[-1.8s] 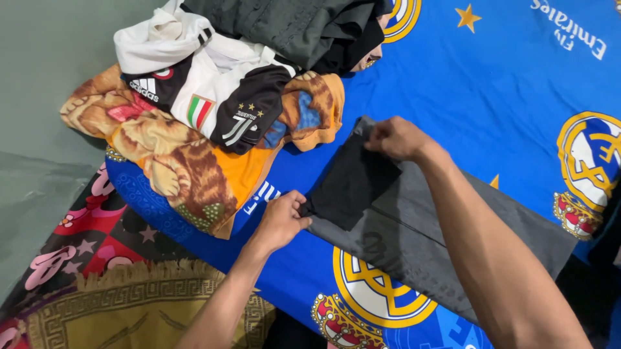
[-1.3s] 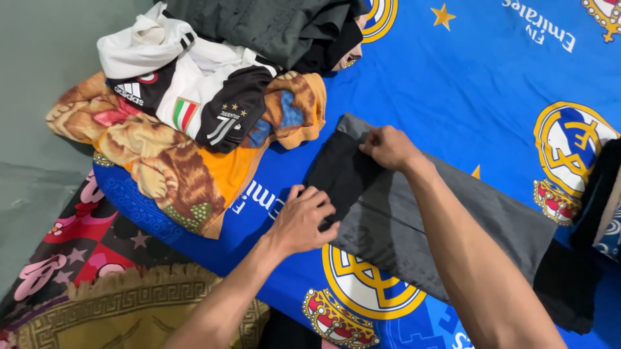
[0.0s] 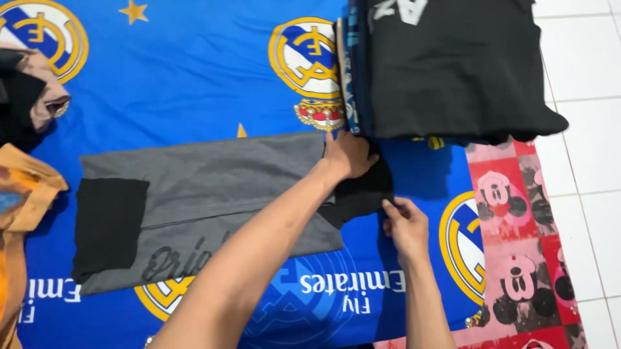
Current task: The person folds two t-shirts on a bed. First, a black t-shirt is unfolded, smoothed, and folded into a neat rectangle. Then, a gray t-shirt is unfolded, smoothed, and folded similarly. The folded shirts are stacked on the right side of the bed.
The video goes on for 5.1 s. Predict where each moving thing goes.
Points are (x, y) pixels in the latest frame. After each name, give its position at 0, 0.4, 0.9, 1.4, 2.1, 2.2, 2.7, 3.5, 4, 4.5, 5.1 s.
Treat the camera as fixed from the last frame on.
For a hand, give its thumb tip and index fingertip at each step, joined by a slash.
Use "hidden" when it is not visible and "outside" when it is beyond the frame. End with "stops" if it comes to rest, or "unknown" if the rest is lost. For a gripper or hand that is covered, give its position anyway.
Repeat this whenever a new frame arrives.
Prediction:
left hand: (376, 160)/(358, 155) (394, 146)/(359, 149) (360, 141)/(360, 136) (295, 182)/(303, 167) (272, 182)/(282, 165) (294, 158)/(294, 149) (312, 137)/(306, 139) (315, 141)/(310, 139) (295, 147)/(291, 146) (267, 151)/(274, 145) (257, 148)/(273, 143)
right hand: (387, 202)/(389, 201) (390, 204)/(391, 214) (378, 208)/(391, 201) (318, 227)/(324, 227) (292, 238)/(297, 242) (307, 237)/(311, 239) (299, 225)/(291, 237) (339, 225)/(330, 230) (306, 224)/(306, 239) (285, 224)/(292, 220) (277, 222)/(280, 223)

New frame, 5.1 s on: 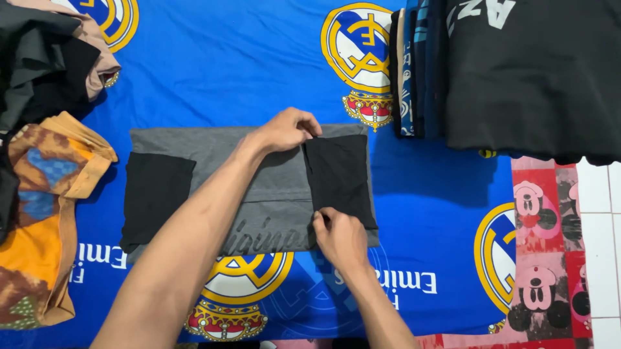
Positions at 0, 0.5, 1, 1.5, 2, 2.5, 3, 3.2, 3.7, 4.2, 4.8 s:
gray t-shirt with black sleeves: (252, 190) (249, 192) (249, 188) (247, 196) (248, 194) (259, 189) (260, 192) (278, 184) (308, 194) (317, 192) (315, 190)
left hand: (303, 138)/(320, 134) (333, 147)/(329, 144) (364, 135)/(359, 122) (351, 170)/(355, 140) (205, 134)/(176, 110) (167, 187)/(150, 181) (202, 188)/(203, 152) (260, 197)/(270, 167) (343, 212)/(339, 180) (288, 137)/(280, 132) (301, 166)/(289, 139)
right hand: (317, 217)/(318, 217) (338, 205)/(339, 181) (326, 217)/(343, 191) (310, 229)/(324, 200) (279, 205)/(311, 178) (149, 203)/(167, 174) (253, 153)/(220, 155) (322, 159)/(280, 144) (371, 178)/(358, 182) (357, 168)/(364, 170) (314, 167)/(330, 140)

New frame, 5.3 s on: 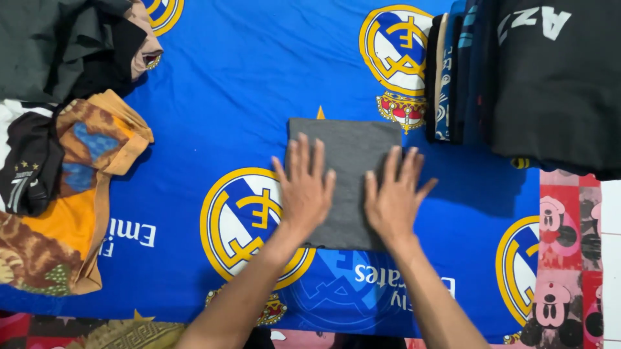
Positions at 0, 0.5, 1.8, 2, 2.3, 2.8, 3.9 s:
gray t-shirt with black sleeves: (345, 184) (344, 188) (458, 121) outside (601, 93) (584, 106) (582, 52)
left hand: (332, 174)/(320, 143) (312, 176)/(290, 170) (339, 105)/(359, 102) (524, 40)/(541, 37) (558, 75)/(546, 47) (533, 112)/(514, 80) (563, 56)/(559, 24)
right hand: (369, 176)/(394, 150) (384, 176)/(415, 170) (576, 135)/(549, 103) outside outside outside (604, 46)/(617, 24)

